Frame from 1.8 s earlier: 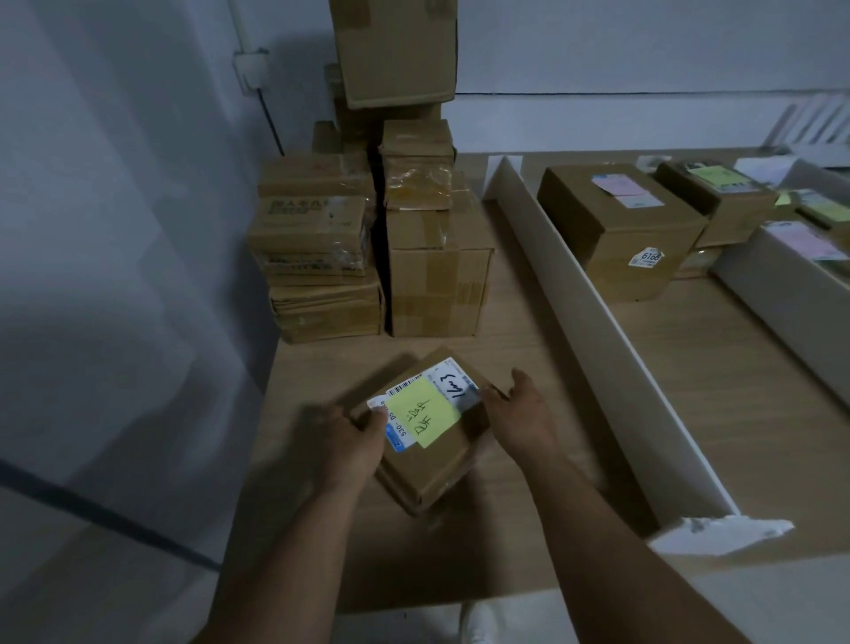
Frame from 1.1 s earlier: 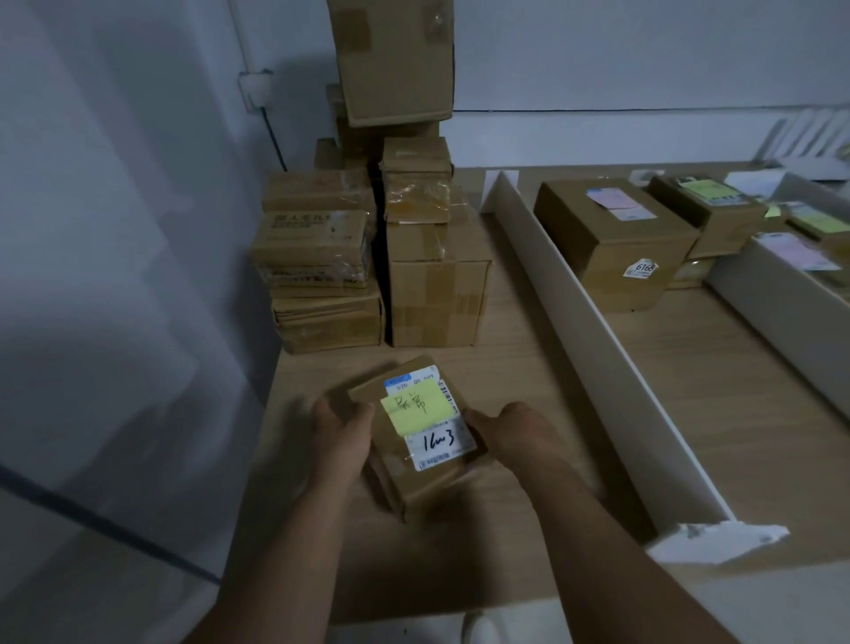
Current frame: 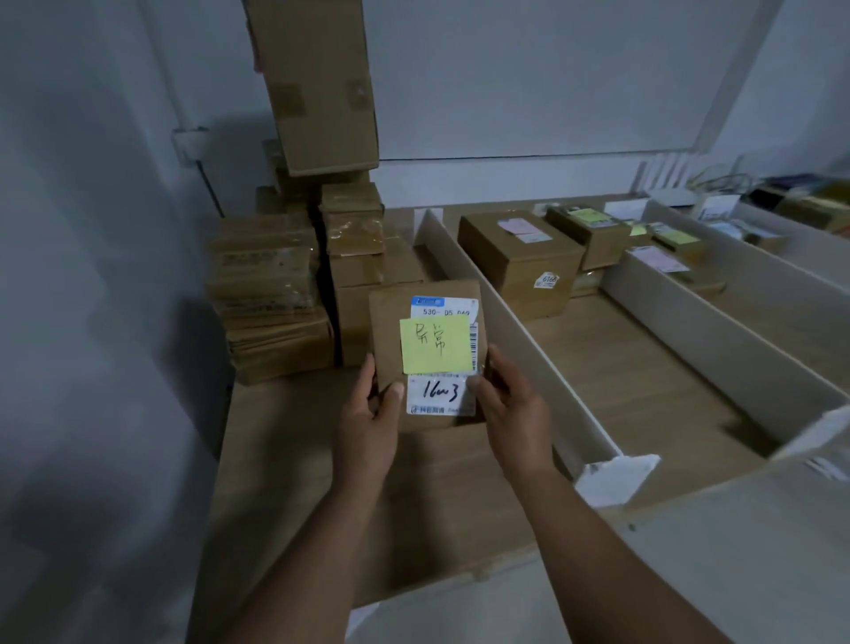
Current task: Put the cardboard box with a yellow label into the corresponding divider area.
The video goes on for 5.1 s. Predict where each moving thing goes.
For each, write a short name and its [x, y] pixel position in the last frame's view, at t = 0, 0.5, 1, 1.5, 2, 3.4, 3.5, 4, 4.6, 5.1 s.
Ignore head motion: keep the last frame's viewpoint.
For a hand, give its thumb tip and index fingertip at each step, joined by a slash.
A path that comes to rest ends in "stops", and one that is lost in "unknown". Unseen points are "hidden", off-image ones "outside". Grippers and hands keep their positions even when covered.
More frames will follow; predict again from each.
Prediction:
cardboard box with yellow note and handwritten shipping label: [429, 353] [744, 302] outside outside outside outside outside outside outside outside
left hand: [398, 383]/[372, 347] [696, 332]/[664, 276] outside outside outside outside outside outside outside outside
right hand: [473, 379]/[475, 346] [795, 344]/[847, 296] outside outside outside outside outside outside outside outside

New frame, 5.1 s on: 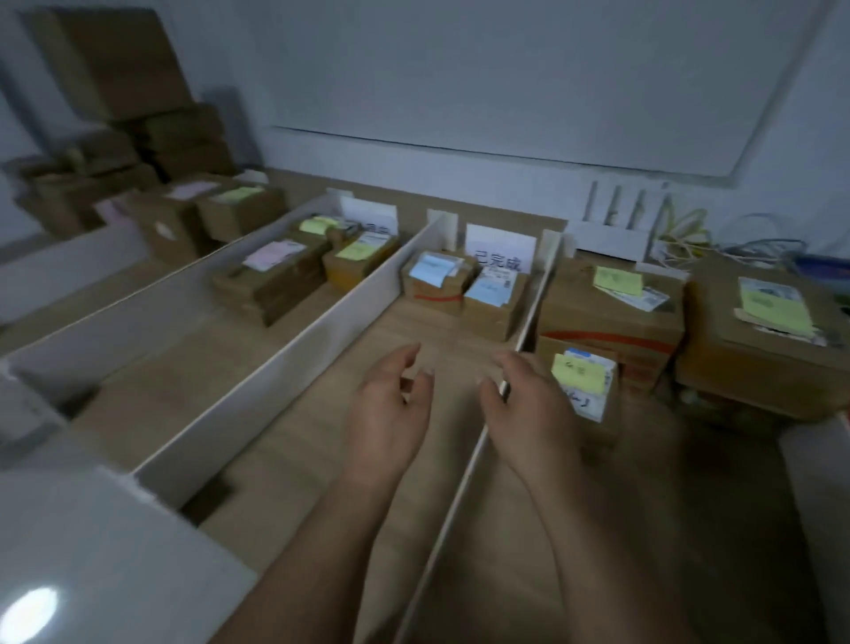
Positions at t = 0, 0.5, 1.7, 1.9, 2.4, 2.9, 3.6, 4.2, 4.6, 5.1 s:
printed cardboard box with blue note: [36, 170] [36, 170] [36, 170] [36, 170] [36, 170] [36, 170] [36, 170] [24, 172] [5, 204] [15, 252]
left hand: [425, 364]/[417, 336] outside outside outside outside outside outside outside/[4, 157] outside outside
right hand: [485, 375]/[492, 360] [24, 385]/[58, 348] outside outside outside outside outside/[23, 162] [8, 163]/[13, 166] outside [5, 236]/[13, 245]

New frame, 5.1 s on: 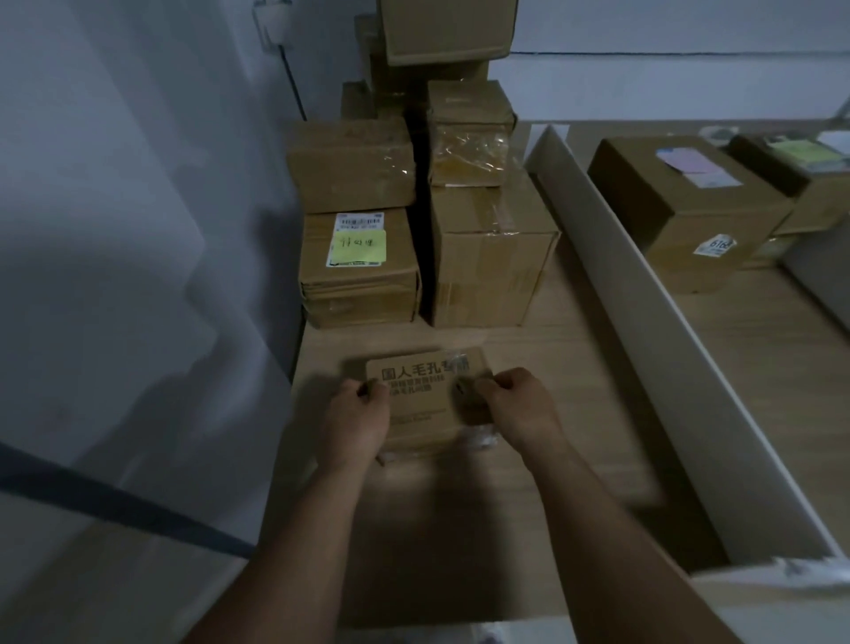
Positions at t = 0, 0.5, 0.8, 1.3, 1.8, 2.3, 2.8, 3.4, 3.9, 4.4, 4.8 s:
printed cardboard box with blue note: [430, 401] [443, 376] [445, 367] [450, 395] [445, 410] [444, 416] [512, 377] outside outside outside outside
left hand: [376, 375]/[372, 388] [396, 346]/[394, 352] [395, 356]/[396, 358] [401, 382]/[404, 376] [386, 381]/[366, 389] [415, 404]/[418, 398] [483, 396]/[464, 343] outside outside outside outside
right hand: [482, 376]/[489, 387] [501, 352]/[503, 358] [500, 362]/[498, 355] [503, 391]/[495, 377] [500, 385]/[503, 382] [475, 408]/[482, 426] [555, 405]/[552, 382] outside outside outside outside

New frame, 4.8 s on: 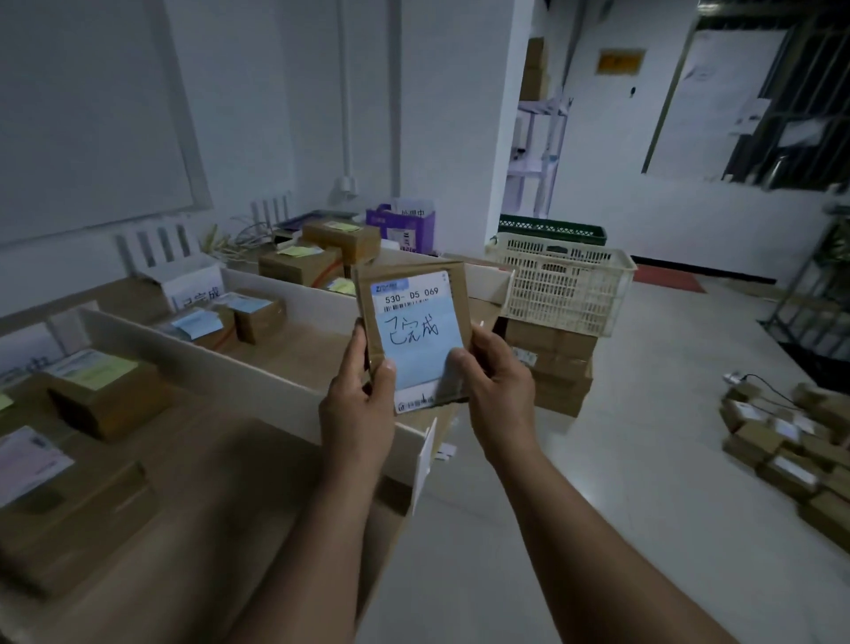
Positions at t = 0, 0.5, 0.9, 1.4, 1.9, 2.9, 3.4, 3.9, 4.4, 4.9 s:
printed cardboard box with blue note: [416, 336] [429, 280] [418, 258] [317, 257] [251, 267] [256, 279] [256, 279] hidden hidden hidden
left hand: [385, 356]/[361, 316] [411, 295]/[389, 269] [414, 269]/[391, 257] [313, 267]/[292, 261] [254, 279]/[229, 271] [304, 269]/[277, 276] [401, 361]/[361, 365] outside unknown
right hand: [457, 348]/[455, 329] [454, 286]/[455, 268] [436, 261]/[430, 249] [334, 261]/[336, 254] [274, 274]/[266, 261] [310, 260]/[303, 256] [399, 325]/[377, 322] [394, 492]/[347, 498] unknown

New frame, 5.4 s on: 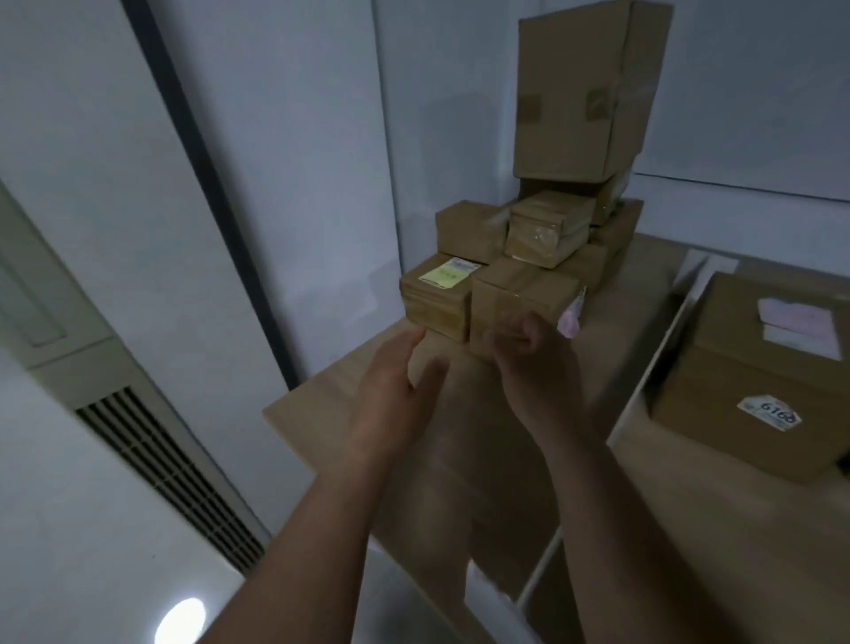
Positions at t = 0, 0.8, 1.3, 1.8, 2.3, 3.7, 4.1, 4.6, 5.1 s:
small taped cardboard box with blue note: [549, 227] [549, 227] [549, 227] [535, 240] [494, 271] [438, 371] [438, 375] [444, 390] [431, 409]
left hand: [441, 353]/[425, 321] [429, 243]/[431, 219] [501, 208]/[495, 192] [510, 200]/[516, 213] [453, 237]/[468, 235] [405, 331]/[407, 341] [402, 355]/[409, 350] [403, 370]/[411, 367] [393, 355]/[394, 344]
right hand: [494, 330]/[495, 329] [471, 258]/[512, 233] [525, 224]/[565, 215] [535, 213]/[540, 212] [483, 250]/[503, 249] [441, 355]/[442, 374] [439, 380]/[443, 369] [431, 383]/[450, 398] [469, 394]/[473, 415]

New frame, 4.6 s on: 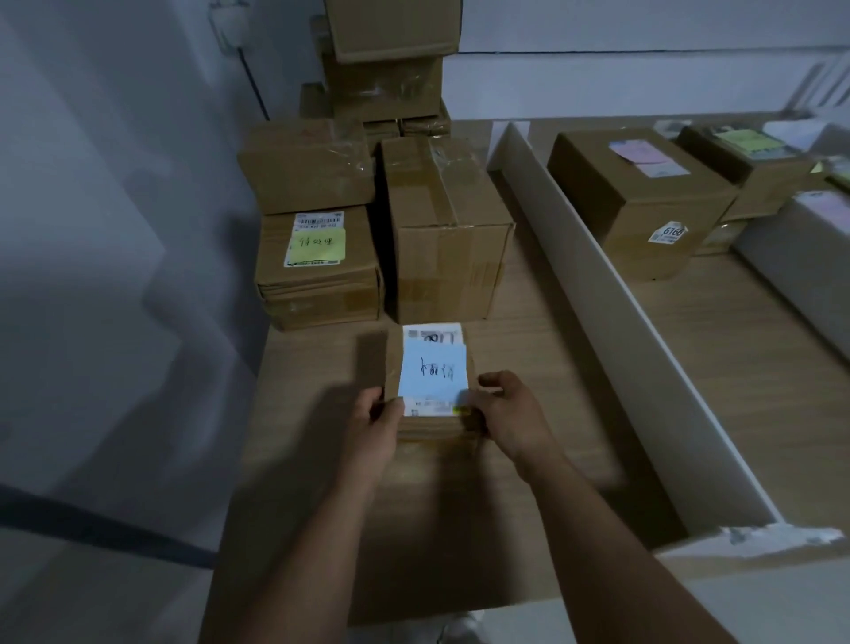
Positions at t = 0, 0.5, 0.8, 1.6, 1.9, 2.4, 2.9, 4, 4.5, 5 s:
small taped cardboard box with blue note: [433, 381] [433, 412] [413, 427] [415, 400] [445, 358] [668, 277] outside outside outside outside
left hand: [398, 396]/[395, 385] [369, 387]/[346, 372] [371, 391]/[324, 395] [385, 410]/[393, 405] [420, 395]/[425, 364] [643, 330]/[615, 269] outside outside outside outside
right hand: [453, 386]/[470, 385] [500, 367]/[502, 384] [473, 372]/[479, 377] [439, 412]/[444, 430] [489, 385]/[481, 395] [754, 339]/[754, 296] outside outside outside outside

